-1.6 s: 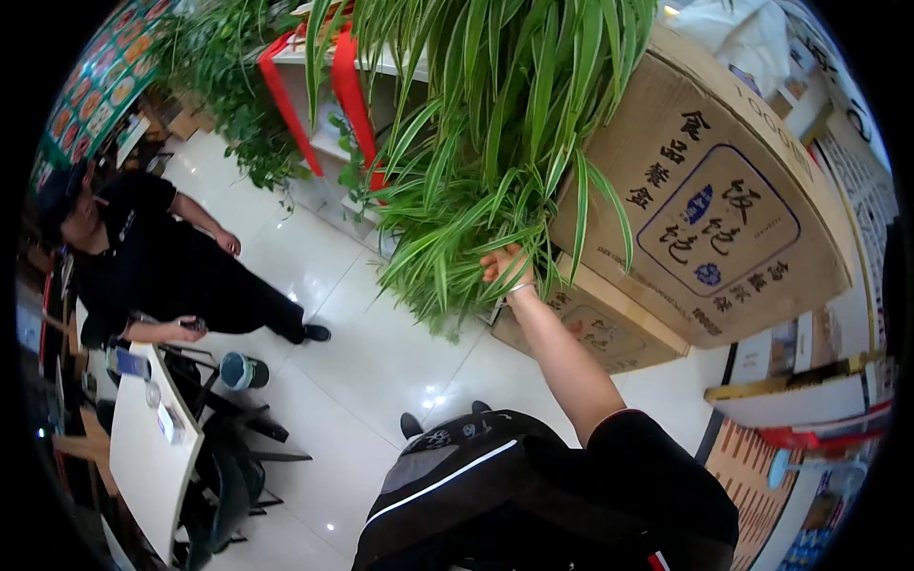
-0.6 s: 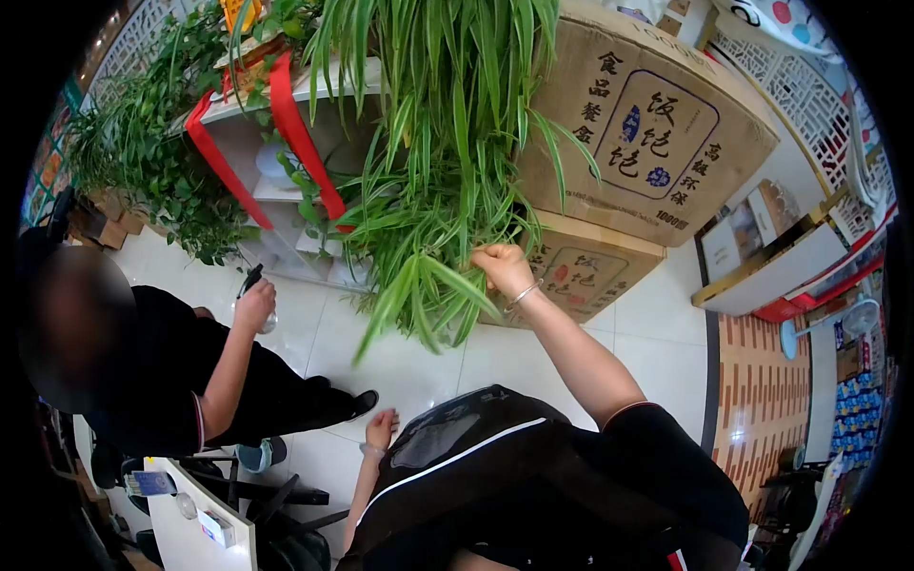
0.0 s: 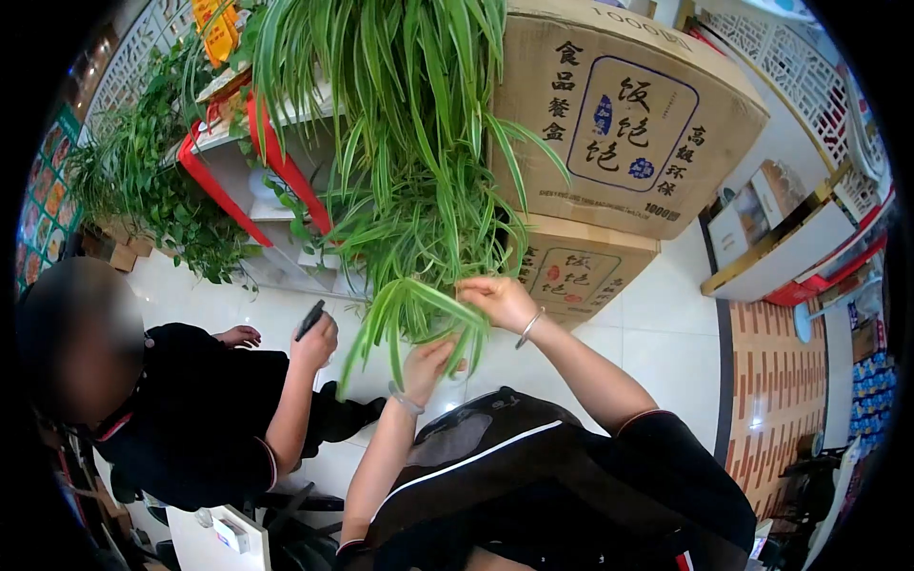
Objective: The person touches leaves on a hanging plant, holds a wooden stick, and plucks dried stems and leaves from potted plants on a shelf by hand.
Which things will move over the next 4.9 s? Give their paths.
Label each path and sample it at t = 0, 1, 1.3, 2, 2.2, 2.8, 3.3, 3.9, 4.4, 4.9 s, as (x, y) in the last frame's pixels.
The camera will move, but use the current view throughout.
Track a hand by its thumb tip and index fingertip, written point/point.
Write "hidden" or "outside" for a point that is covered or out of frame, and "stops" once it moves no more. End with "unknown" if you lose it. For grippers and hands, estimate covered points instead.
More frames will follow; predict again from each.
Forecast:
spider plant offshoot with striped leaves: (410, 311) (429, 321) (419, 325) (405, 315) (404, 315) (413, 307) (387, 303) (384, 307) (392, 296) (372, 296)
left hand: (449, 343)/(460, 334) (427, 349)/(438, 343) (424, 348)/(432, 342) (428, 350)/(435, 341) (429, 349)/(436, 341) (429, 322)/(433, 314) (412, 277)/(414, 272) (411, 279)/(412, 275) (404, 286)/(394, 275) (386, 269)/(399, 271)
right hand: (466, 290)/(458, 288) (444, 288)/(433, 292) (436, 282)/(422, 283) (436, 282)/(422, 274) (435, 279)/(423, 271) (430, 274)/(418, 272) (431, 276)/(421, 273) (422, 281)/(408, 272) (408, 288)/(414, 282) (416, 285)/(413, 279)

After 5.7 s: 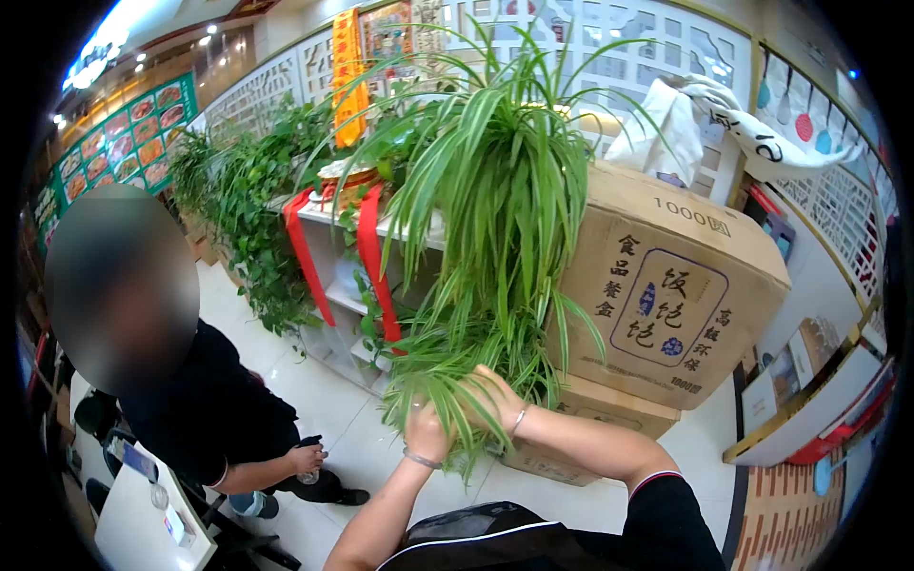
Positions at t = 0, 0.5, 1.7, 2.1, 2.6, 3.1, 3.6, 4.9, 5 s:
thin dried plant stem: hidden hidden hidden hidden hidden (214, 507) (260, 481) (336, 452) (338, 452)
spider plant offshoot with striped leaves: (440, 393) (394, 399) (460, 391) stops
left hand: (457, 411)/(455, 403) (458, 401)/(462, 400) (378, 485)/(386, 482) (394, 487)/(404, 485) (341, 491)/(352, 489) (183, 508)/(191, 511) (239, 480)/(238, 469) (305, 472)/(309, 447) (318, 474)/(320, 452)
right hand: (464, 409)/(465, 403) (463, 421)/(466, 414) (466, 504)/(460, 500) (458, 506)/(453, 503) (456, 508)/(450, 506) (445, 511)/(439, 510) (443, 508)/(438, 507) (395, 464)/(388, 456) (396, 462)/(389, 454)

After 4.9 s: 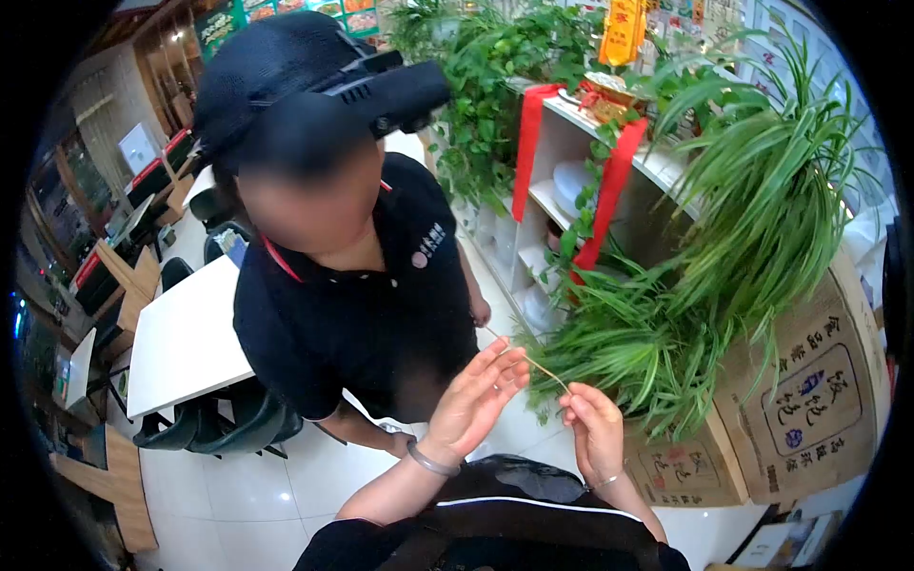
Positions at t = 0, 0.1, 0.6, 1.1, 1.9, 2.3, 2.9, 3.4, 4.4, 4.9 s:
thin dried plant stem: (528, 358) (529, 359) (526, 360) (518, 366) (551, 388) (551, 400) (552, 399) (559, 392) (540, 397) (552, 397)
left hand: (490, 366)/(503, 339) (499, 374)/(509, 350) (496, 362)/(505, 345) (506, 358)/(511, 356) (537, 403)/(535, 386) (531, 403)/(525, 395) (533, 399)/(527, 391) (459, 353)/(516, 354) (516, 380)/(519, 377) (536, 392)/(537, 385)
right hand: (574, 400)/(570, 388) (578, 400)/(574, 387) (574, 400)/(569, 387) (564, 410)/(557, 397) (566, 416)/(557, 409) stops

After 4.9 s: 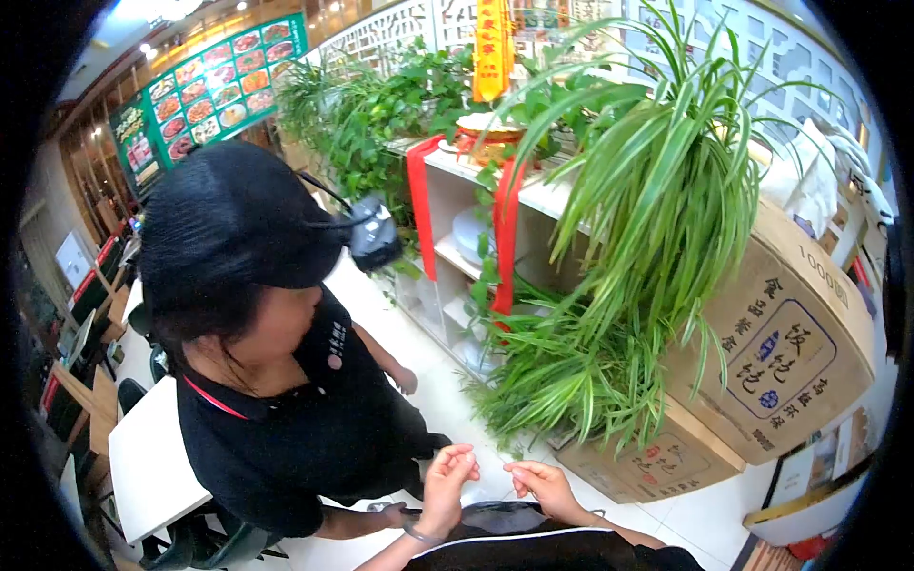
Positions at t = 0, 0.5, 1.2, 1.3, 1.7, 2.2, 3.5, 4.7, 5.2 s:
thin dried plant stem: (490, 457) (483, 461) (477, 470) (474, 471) (476, 471) (479, 472) (518, 478) (481, 549) outside
left hand: (470, 458)/(471, 450) (467, 461)/(466, 452) (463, 468)/(461, 461) (461, 469)/(460, 462) (465, 470)/(463, 463) (472, 474)/(471, 470) (516, 479)/(518, 479) (485, 549)/(485, 547) outside
right hand: (515, 473)/(504, 470) (507, 479)/(496, 475) (505, 487)/(494, 486) (503, 489)/(492, 487) (504, 488)/(494, 487) (508, 491)/(497, 488) (549, 498)/(537, 491) (519, 555)/(508, 551) outside

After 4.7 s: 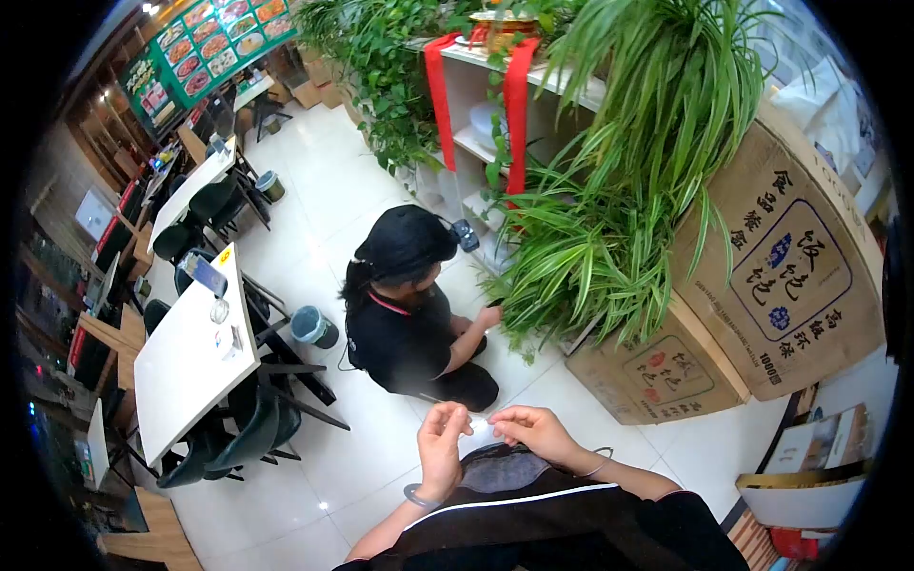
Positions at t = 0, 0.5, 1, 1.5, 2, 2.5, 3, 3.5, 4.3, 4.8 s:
thin dried plant stem: (460, 413) (414, 466) (387, 481) (412, 487) (425, 485) (427, 460) (444, 455) (447, 450) (447, 445) (435, 454)
left hand: (463, 411)/(463, 410) (401, 463)/(403, 465) (383, 483)/(384, 486) (396, 489)/(398, 483) (412, 485)/(418, 477) (443, 477)/(452, 469) (443, 448)/(453, 446) (430, 435)/(448, 439) (433, 435)/(450, 439) (422, 448)/(440, 450)
right hand: (499, 427)/(489, 422) (448, 487)/(444, 475) (432, 504)/(430, 498) (437, 508)/(432, 502) (449, 506)/(444, 500) (466, 492)/(460, 485) (473, 473)/(466, 464) (474, 466)/(467, 458) (472, 463)/(465, 454) (463, 474)/(457, 465)

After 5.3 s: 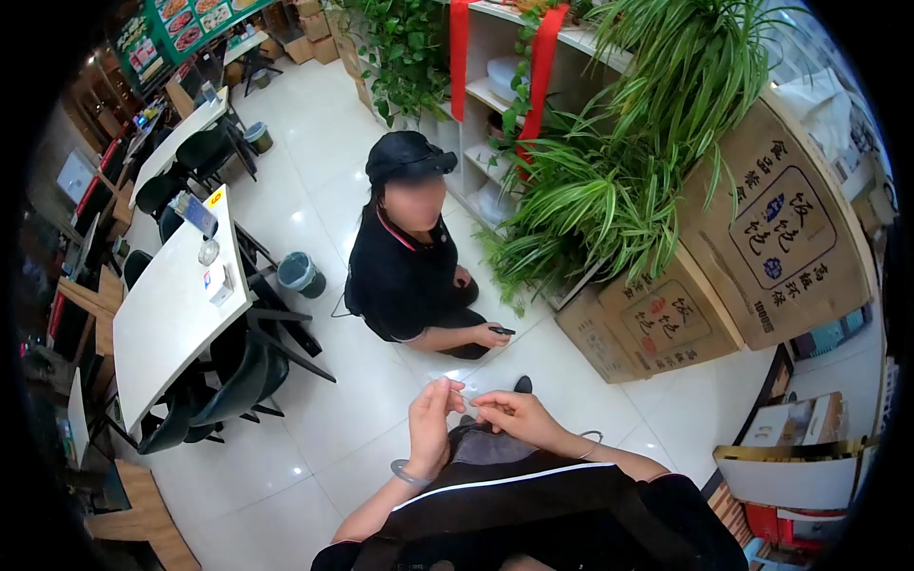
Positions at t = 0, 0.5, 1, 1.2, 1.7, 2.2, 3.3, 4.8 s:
thin dried plant stem: (460, 395) (444, 410) (435, 409) (439, 410) (445, 409) (456, 369) (553, 371) (535, 358)
left hand: (442, 382)/(459, 388) (422, 391)/(442, 399) (416, 395)/(436, 399) (418, 395)/(441, 401) (431, 396)/(450, 398) (469, 386)/(477, 380) (548, 364)/(562, 366) (549, 366)/(557, 364)
right hand: (482, 413)/(473, 404) (463, 422)/(455, 416) (456, 423)/(448, 422) (459, 424)/(452, 425) (469, 425)/(461, 425) (498, 413)/(488, 413) (583, 386)/(569, 385) (578, 387)/(564, 390)

